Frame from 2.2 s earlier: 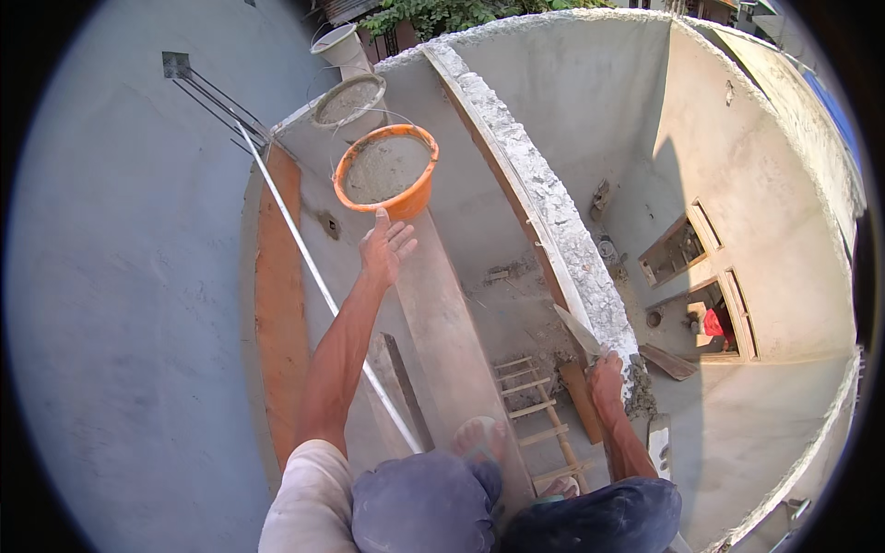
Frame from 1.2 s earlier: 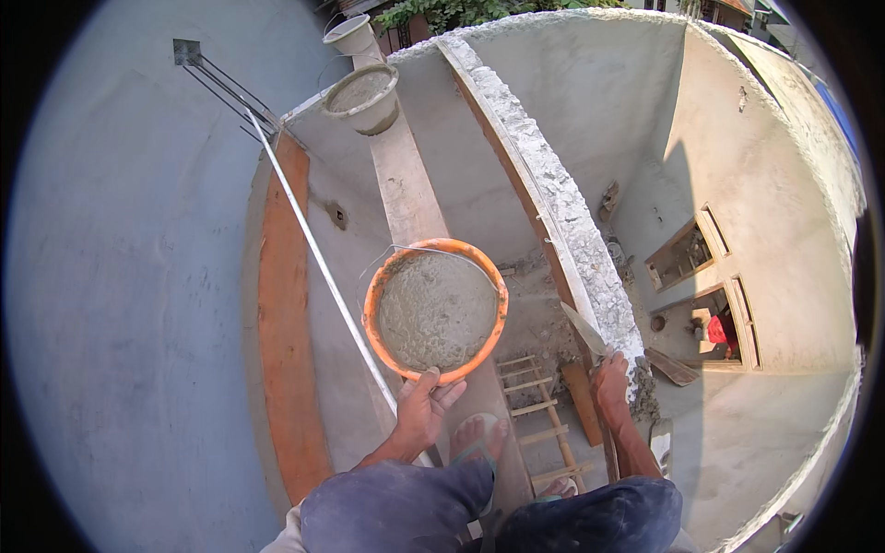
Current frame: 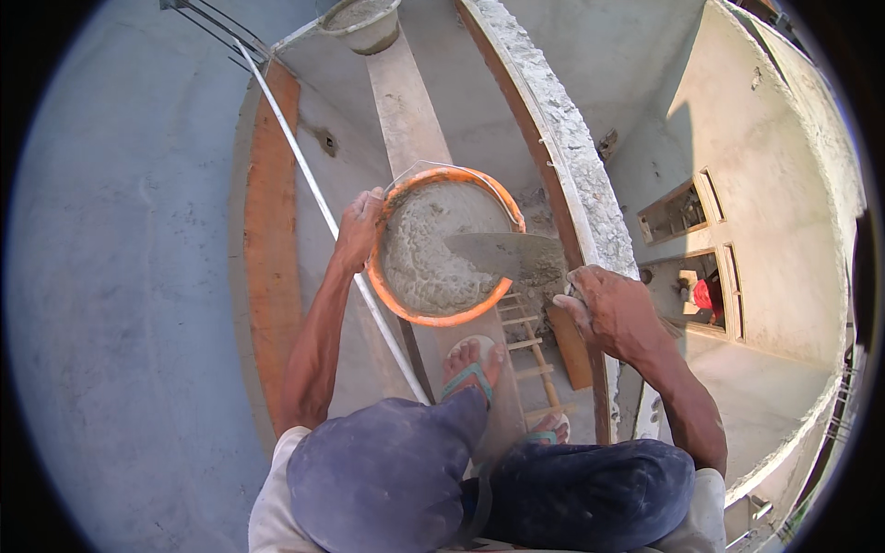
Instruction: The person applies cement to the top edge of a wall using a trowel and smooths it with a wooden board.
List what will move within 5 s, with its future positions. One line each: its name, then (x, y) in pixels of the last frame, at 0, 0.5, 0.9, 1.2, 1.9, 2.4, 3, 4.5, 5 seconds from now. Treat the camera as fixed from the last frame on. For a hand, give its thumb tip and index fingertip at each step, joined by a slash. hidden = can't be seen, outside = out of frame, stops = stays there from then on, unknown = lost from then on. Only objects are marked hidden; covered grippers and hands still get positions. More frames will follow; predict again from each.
orange cement bucket: (445, 246) (469, 268) (472, 267) (467, 267) (482, 268) (480, 271) (466, 266) (487, 271) (477, 266)
metal trowel with wooden handle: (509, 257) (481, 285) (477, 308) (519, 312) (599, 283) (483, 298) (521, 292) (508, 274) (484, 299)
left hand: (384, 206)/(390, 206) (389, 228)/(399, 251) (390, 233)/(398, 253) (385, 232)/(396, 242) (403, 230)/(410, 250) (408, 237)/(413, 257) (386, 232)/(398, 246) (420, 243)/(425, 260) (398, 236)/(409, 246)
right hand: (564, 298)/(581, 284) (510, 323)/(529, 317) (496, 346)/(505, 344) (551, 361)/(552, 346) (625, 344)/(636, 327) (512, 334)/(526, 327) (562, 347)/(564, 331) (550, 324)/(558, 314) (529, 358)/(533, 343)

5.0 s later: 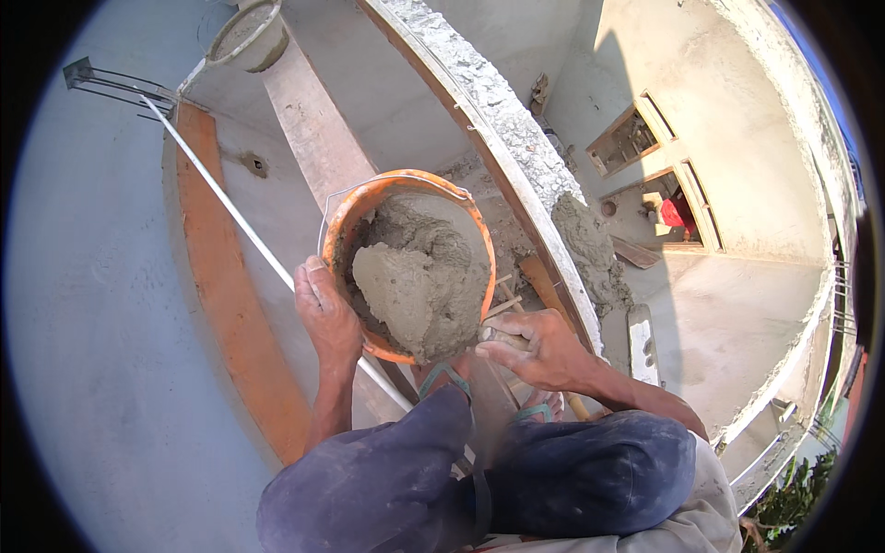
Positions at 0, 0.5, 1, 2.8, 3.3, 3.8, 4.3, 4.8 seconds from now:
metal trowel with wooden handle: (422, 301) (557, 173) (508, 221) (472, 192) (447, 297) (423, 276) (486, 66) (466, 204)
left hand: (315, 261)/(334, 264) (324, 257)/(344, 268) (329, 259)/(342, 274) (330, 235)/(347, 247) (340, 251)/(354, 263) (316, 245)/(336, 257) (328, 242)/(345, 257) (336, 244)/(347, 258)
right hand: (486, 352)/(488, 332) (578, 225)/(589, 215) (562, 262)/(574, 246) (545, 232)/(550, 209) (473, 316)/(479, 298) (487, 299)/(492, 294) (507, 102)/(515, 98) (540, 237)/(536, 213)

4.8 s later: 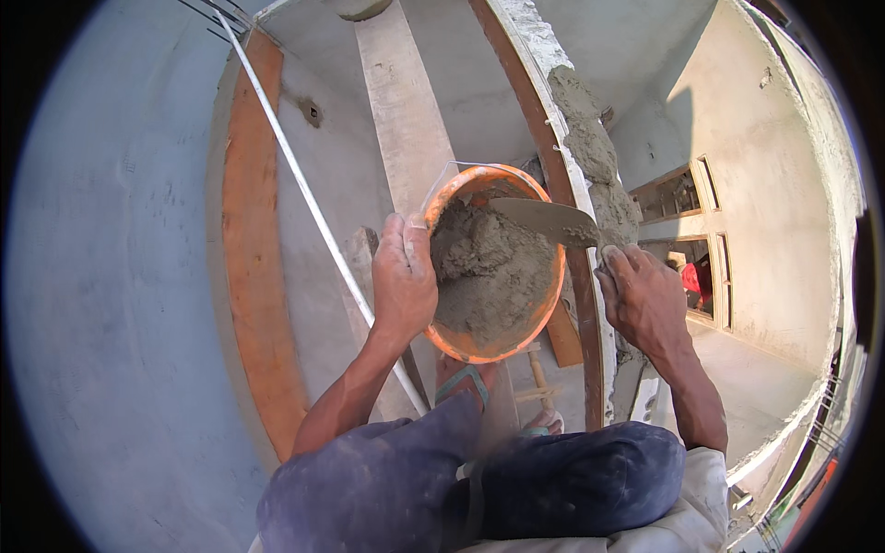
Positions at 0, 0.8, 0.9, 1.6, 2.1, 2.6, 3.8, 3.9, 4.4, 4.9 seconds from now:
orange cement bucket: (491, 263) (494, 295) (498, 294) (472, 266) (487, 270) (487, 266) (499, 275) (502, 277) (493, 272) (471, 268)
metal trowel with wooden handle: (550, 223) (513, 300) (508, 328) (532, 263) (579, 68) (574, 220) (626, 357) (635, 360) (614, 338) (620, 365)
left hand: (420, 222)/(423, 239) (436, 279)/(439, 288) (438, 278)/(443, 289) (380, 239)/(397, 258) (391, 253)/(405, 263) (408, 235)/(416, 253) (430, 231)/(432, 242) (433, 230)/(436, 241) (424, 226)/(428, 238) (387, 237)/(390, 249)
right hand: (608, 277)/(612, 253) (548, 345)/(553, 326) (531, 353)/(535, 334) (576, 329)/(568, 316) (574, 103)/(577, 105) (621, 283)/(630, 259) (609, 408)/(625, 395) (617, 413)/(631, 405) (597, 377)/(593, 380) (590, 382)/(593, 384)

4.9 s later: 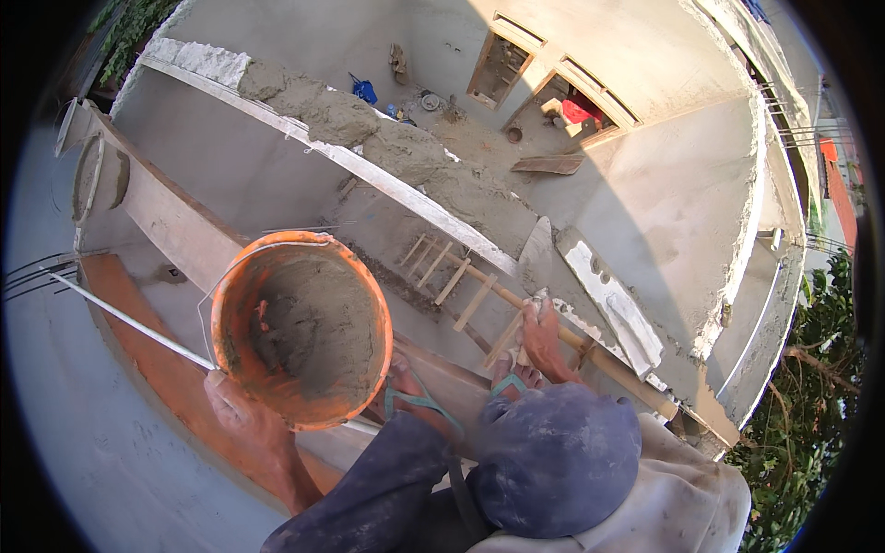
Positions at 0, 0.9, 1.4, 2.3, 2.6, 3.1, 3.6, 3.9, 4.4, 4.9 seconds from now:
metal trowel with wooden handle: (538, 259) (372, 140) (320, 146) (391, 164) (455, 208) (555, 290) (495, 166) (464, 158) (509, 186) (328, 101)
left hand: (221, 375)/(238, 374) (222, 390)/(248, 390) (229, 392)/(251, 389) (223, 386)/(243, 383) (246, 377)/(238, 380) (247, 373)/(232, 375) (213, 375)/(231, 372) (215, 380)/(238, 376) (222, 386)/(244, 386) (224, 383)/(249, 385)
right hand: (523, 297)/(529, 294) (369, 173)/(377, 181) (338, 164)/(336, 181) (403, 194)/(420, 191) (462, 257)/(477, 256) (552, 335)/(561, 334) (527, 188)/(530, 210) (496, 160)/(513, 180) (531, 183)/(541, 200) (370, 108)/(387, 103)

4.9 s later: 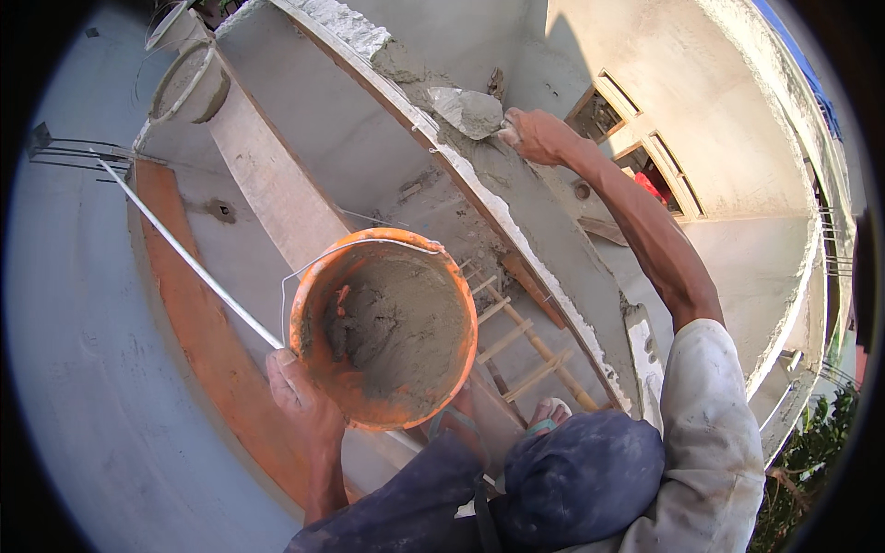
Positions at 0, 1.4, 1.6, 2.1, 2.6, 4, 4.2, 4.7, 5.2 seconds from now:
orange cement bucket: (383, 329) (373, 328) (366, 328) (384, 322) (379, 321) (385, 324) (418, 328) (442, 336) (431, 322)
metal trowel with wooden handle: (467, 112) (559, 263) (615, 319) (649, 354) (657, 361) (664, 386) (608, 338) (484, 350) (435, 380)
cement-covered wooden smoothing board: (643, 362) (643, 362) (643, 362) (643, 362) (643, 362) (664, 406) (683, 402) stops
left hand: (287, 353)/(310, 364) (310, 357)/(294, 357) (312, 358)/(289, 349) (292, 328)/(299, 329) (275, 332)/(292, 329) (286, 322)/(304, 324) (349, 312)/(355, 320) (391, 313)/(387, 323) (344, 310)/(355, 320)
right hand: (506, 135)/(522, 136) (568, 303)/(579, 302) (616, 364)/(629, 360) (637, 395)/(656, 381) (646, 403)/(659, 393) (655, 419)/(670, 412) (620, 388)/(630, 378) (542, 387)/(540, 367) (510, 414)/(501, 392)

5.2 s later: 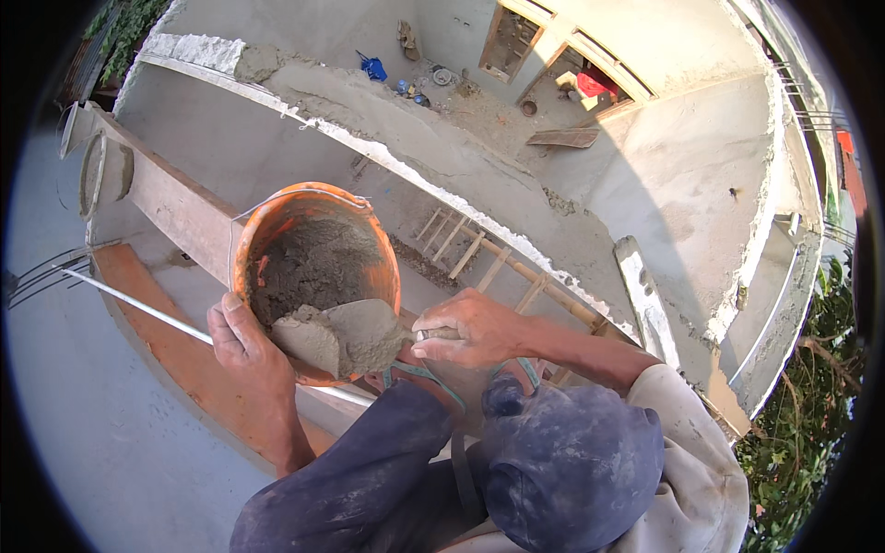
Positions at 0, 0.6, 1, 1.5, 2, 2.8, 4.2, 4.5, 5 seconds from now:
orange cement bucket: (317, 282) (308, 286) (305, 290) (305, 288) (289, 295) (284, 297) (278, 297) (300, 303) (298, 303)
metal trowel with wooden handle: (346, 336) (596, 227) (545, 216) (473, 128) (603, 190) (347, 82) (328, 223) (359, 226) (362, 298)
left hand: (231, 298)/(253, 303) (211, 305)/(235, 304) (210, 314)/(235, 313) (211, 321)/(233, 315) (212, 327)/(235, 327) (227, 337)/(246, 339) (228, 303)/(246, 318) (266, 287)/(273, 308) (253, 297)/(266, 313)
right hand: (429, 351)/(423, 330) (614, 271)/(621, 257) (536, 246)/(528, 264) (507, 153)/(517, 177) (632, 208)/(648, 218) (390, 56)/(388, 54) (401, 224)/(398, 202) (402, 230)/(399, 216) (403, 312)/(395, 288)

